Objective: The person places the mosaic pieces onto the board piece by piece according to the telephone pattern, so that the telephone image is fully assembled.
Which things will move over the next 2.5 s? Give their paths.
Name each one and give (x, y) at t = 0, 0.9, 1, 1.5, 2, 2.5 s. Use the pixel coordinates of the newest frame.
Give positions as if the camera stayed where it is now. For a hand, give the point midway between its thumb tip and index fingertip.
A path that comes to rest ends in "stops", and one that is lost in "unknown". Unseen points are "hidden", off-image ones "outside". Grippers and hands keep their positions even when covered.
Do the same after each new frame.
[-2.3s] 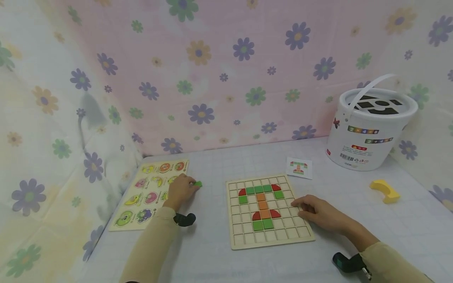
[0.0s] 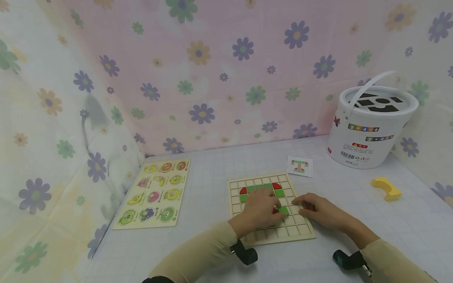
green square mosaic tile: (284, 211) (278, 218) (278, 219) (281, 221) stops
left hand: (287, 213) (281, 221) (282, 221) stops

